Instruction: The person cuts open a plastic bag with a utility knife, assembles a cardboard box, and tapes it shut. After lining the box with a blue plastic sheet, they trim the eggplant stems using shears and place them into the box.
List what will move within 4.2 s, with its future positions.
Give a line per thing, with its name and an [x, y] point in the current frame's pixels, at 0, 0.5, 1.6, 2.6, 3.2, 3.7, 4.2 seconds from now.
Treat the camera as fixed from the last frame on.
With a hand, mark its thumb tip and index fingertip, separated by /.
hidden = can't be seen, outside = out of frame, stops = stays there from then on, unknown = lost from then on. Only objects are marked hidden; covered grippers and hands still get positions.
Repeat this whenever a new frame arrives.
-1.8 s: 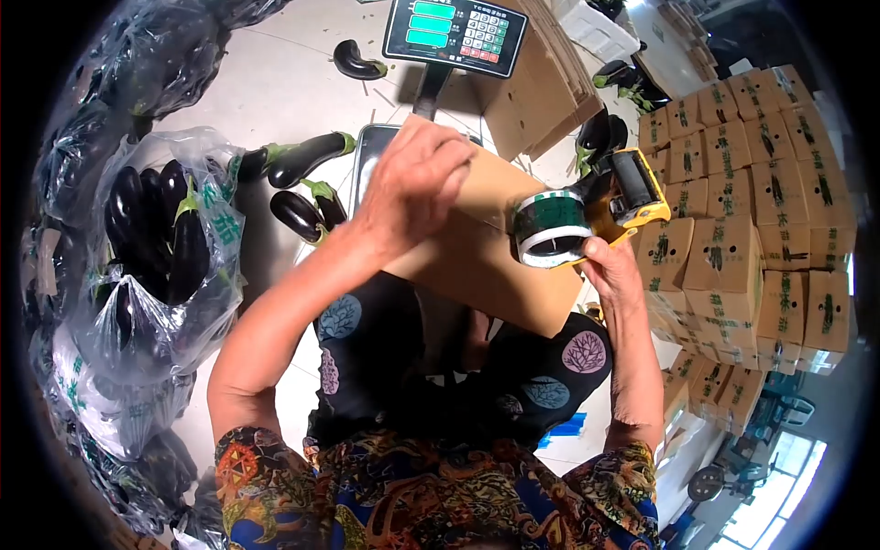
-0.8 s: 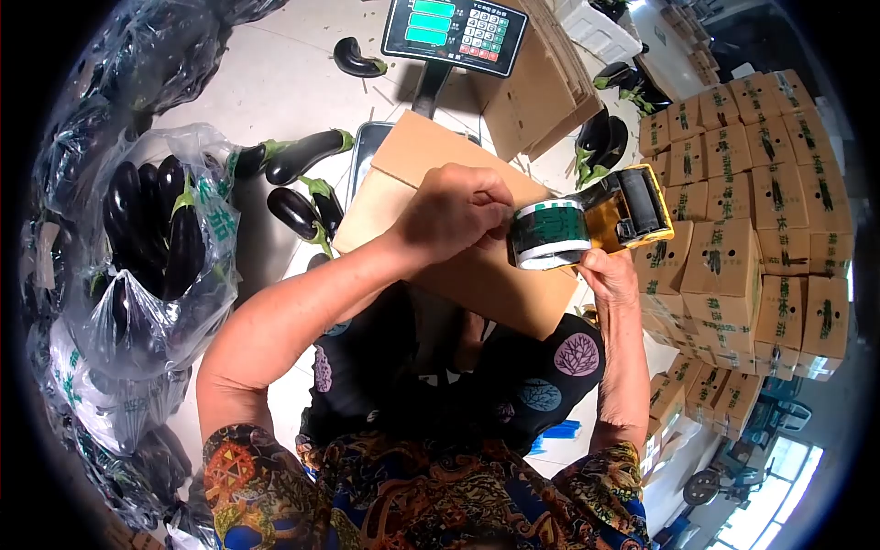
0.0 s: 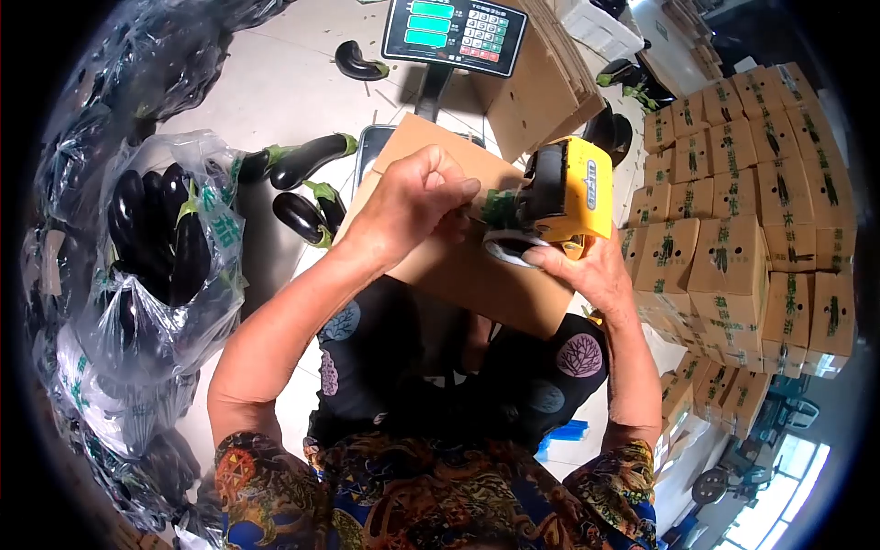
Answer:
yellow tape dispenser: [553, 203] [480, 181] [490, 210] [490, 216] [455, 204] [557, 276] [557, 296]
left hand: [472, 179]/[454, 192] [395, 140]/[384, 153] [328, 138]/[320, 153] [386, 139]/[393, 132] [419, 116]/[403, 107] [415, 121]/[399, 112] [419, 115]/[396, 111]
right hand: [527, 258]/[553, 186] [459, 239]/[490, 157] [457, 235]/[477, 177] [452, 230]/[459, 172] [460, 219]/[476, 162] [601, 312]/[618, 270] [587, 331]/[606, 293]

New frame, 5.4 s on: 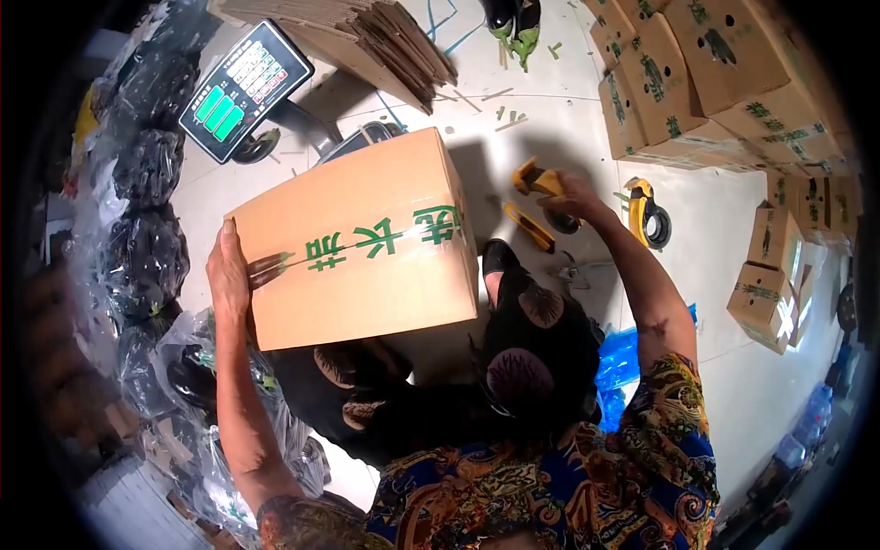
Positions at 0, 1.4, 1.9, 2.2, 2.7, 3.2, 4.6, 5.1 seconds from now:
brown cardboard box: [357, 245] [273, 306] [316, 288] [366, 263] [375, 296] [346, 294] stops
blue plastic liner: [626, 360] [626, 360] [626, 360] [626, 360] [626, 360] [613, 384] [253, 316] [147, 277]
left hand: [225, 222]/[246, 224] [236, 284]/[228, 255] [256, 297]/[268, 275] [291, 284]/[310, 271] [294, 327]/[319, 325] [235, 339]/[241, 321] [87, 385]/[79, 358] [93, 423]/[87, 387]
right hand: [536, 201]/[549, 174] [345, 389]/[341, 387] [367, 216]/[374, 219] [417, 176]/[423, 184] [423, 230]/[430, 207] [630, 352]/[649, 353] [506, 346]/[513, 304] [285, 293]/[281, 278]

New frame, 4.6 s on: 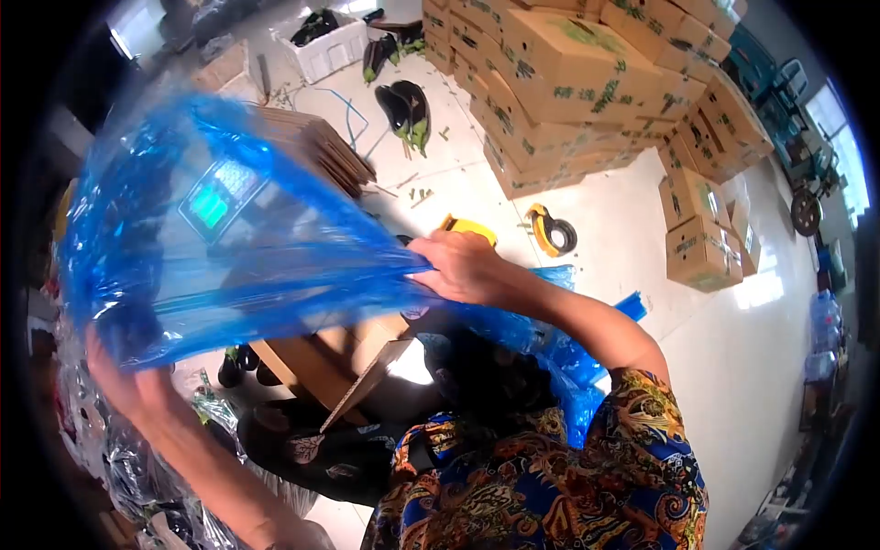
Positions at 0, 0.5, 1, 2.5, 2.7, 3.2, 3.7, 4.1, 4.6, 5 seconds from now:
blue plastic liner: [261, 247] [169, 280] [267, 297] [288, 336] [278, 341] [272, 283] [319, 293] [332, 298] [291, 301] [286, 316]
left hand: [111, 311]/[114, 289] [101, 347]/[110, 315] [340, 384]/[343, 360] [227, 336]/[236, 323] [191, 350]/[194, 332] [178, 324]/[185, 325] [243, 331]/[245, 330] [263, 379]/[267, 379] [299, 335]/[296, 326] [291, 409]/[289, 410]
right hand: [418, 285]/[415, 257] [267, 327]/[263, 319] [305, 240]/[303, 252] [304, 273]/[314, 286] [301, 235]/[296, 248] [303, 199]/[313, 202] [334, 211]/[346, 214] [394, 196]/[398, 198] [346, 333]/[323, 299] [363, 328]/[358, 326]

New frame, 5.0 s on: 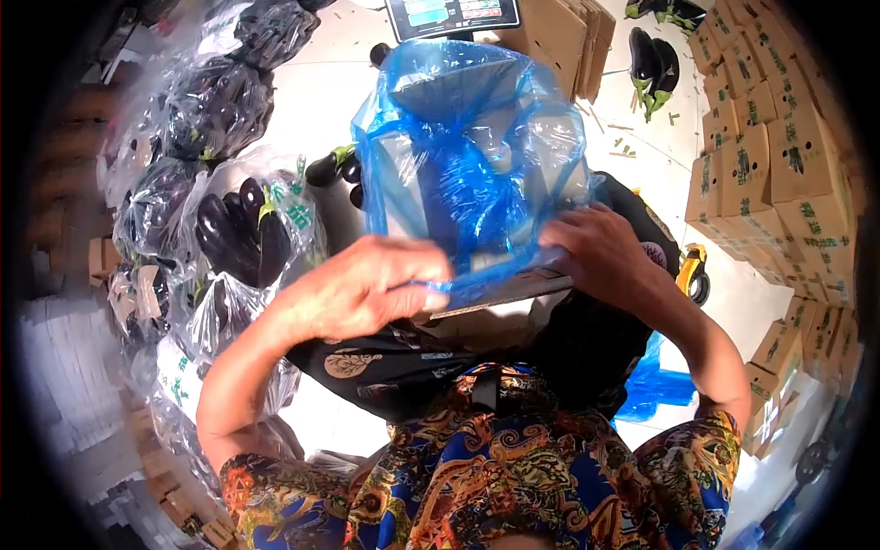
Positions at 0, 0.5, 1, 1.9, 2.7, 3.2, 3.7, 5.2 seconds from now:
blue plastic liner: [470, 172] [481, 193] [497, 182] [480, 210] [484, 208] [489, 208] [494, 196] [476, 176]
large purple eggplant: [274, 242] [274, 242] [274, 242] [274, 242] [274, 242] [274, 242] [274, 242] [240, 236]
left hand: [446, 305]/[431, 296] [396, 348]/[410, 319] [402, 224]/[398, 221] [389, 245]/[399, 224] [387, 244]/[397, 222] [394, 222]/[402, 216] [395, 242]/[403, 244] [268, 247]/[214, 221]
right hand: [557, 254]/[555, 249] [550, 331]/[543, 322] [518, 298]/[510, 285] [575, 386]/[567, 376] [593, 287]/[592, 235] [569, 261]/[558, 234] [506, 220]/[493, 205] [483, 175]/[475, 170]

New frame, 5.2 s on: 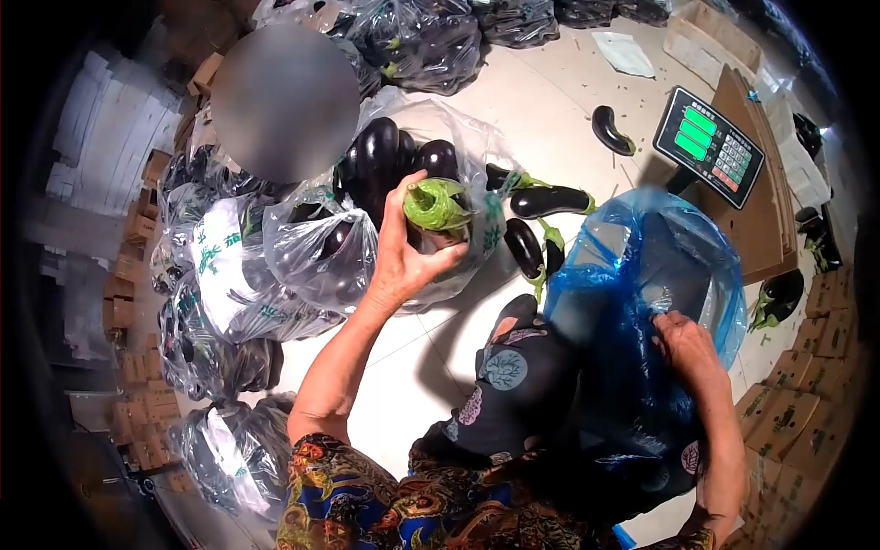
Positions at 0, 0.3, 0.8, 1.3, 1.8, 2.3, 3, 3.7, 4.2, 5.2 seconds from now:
large purple eggplant: [437, 213] [480, 217] [665, 258] [693, 283] [738, 358] [727, 367] [717, 425] [670, 353] [619, 343] hidden
metal shears: hidden hidden hidden [650, 459] [650, 459] [656, 462] [743, 483] [742, 463] [737, 423] [725, 454]
left hand: [460, 250]/[422, 176] [503, 266]/[467, 173] [649, 179]/[662, 180] [745, 226]/[726, 202] [747, 409]/[747, 304] [719, 422]/[738, 339] [701, 438]/[743, 405] [730, 345]/[704, 313] [644, 310]/[624, 297] [396, 171]/[352, 159]
right hand: [664, 335]/[659, 324] [687, 323]/[684, 324] [699, 366]/[677, 284] [780, 404]/[770, 396] [642, 448]/[668, 444] [636, 465]/[641, 460] [706, 481]/[732, 462] [719, 456]/[715, 451] [708, 435]/[707, 422] [743, 429]/[735, 424]

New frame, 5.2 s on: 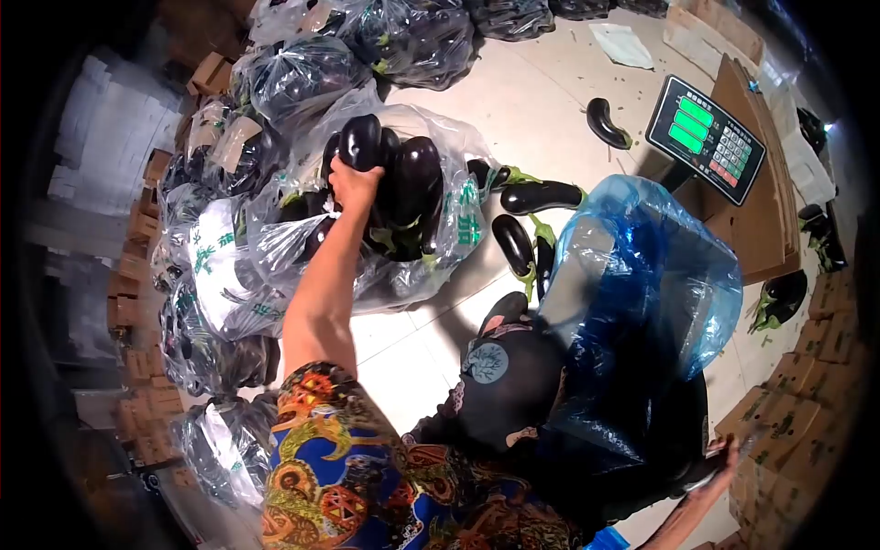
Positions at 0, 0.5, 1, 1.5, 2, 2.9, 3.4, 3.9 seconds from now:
long purple eggplant: [359, 154] [491, 113] [786, 285] [775, 331] [673, 351] [597, 326] [594, 320] [584, 324]
metal shears: [715, 465] [749, 428] [764, 432] [754, 443] [754, 466] [737, 428] [739, 413] [739, 412]
left hand: [379, 170]/[336, 159] [466, 78]/[472, 77] [793, 224]/[774, 220] [790, 304]/[772, 286] [711, 329]/[689, 328] [613, 326]/[624, 273] [601, 316]/[614, 265] [601, 324]/[587, 269]
right hand: [736, 439]/[729, 433] [702, 443]/[722, 409] [715, 426]/[770, 418] [720, 442]/[736, 444] [724, 464]/[723, 456] [710, 429]/[717, 419] [718, 416]/[720, 411] [718, 413]/[719, 409]

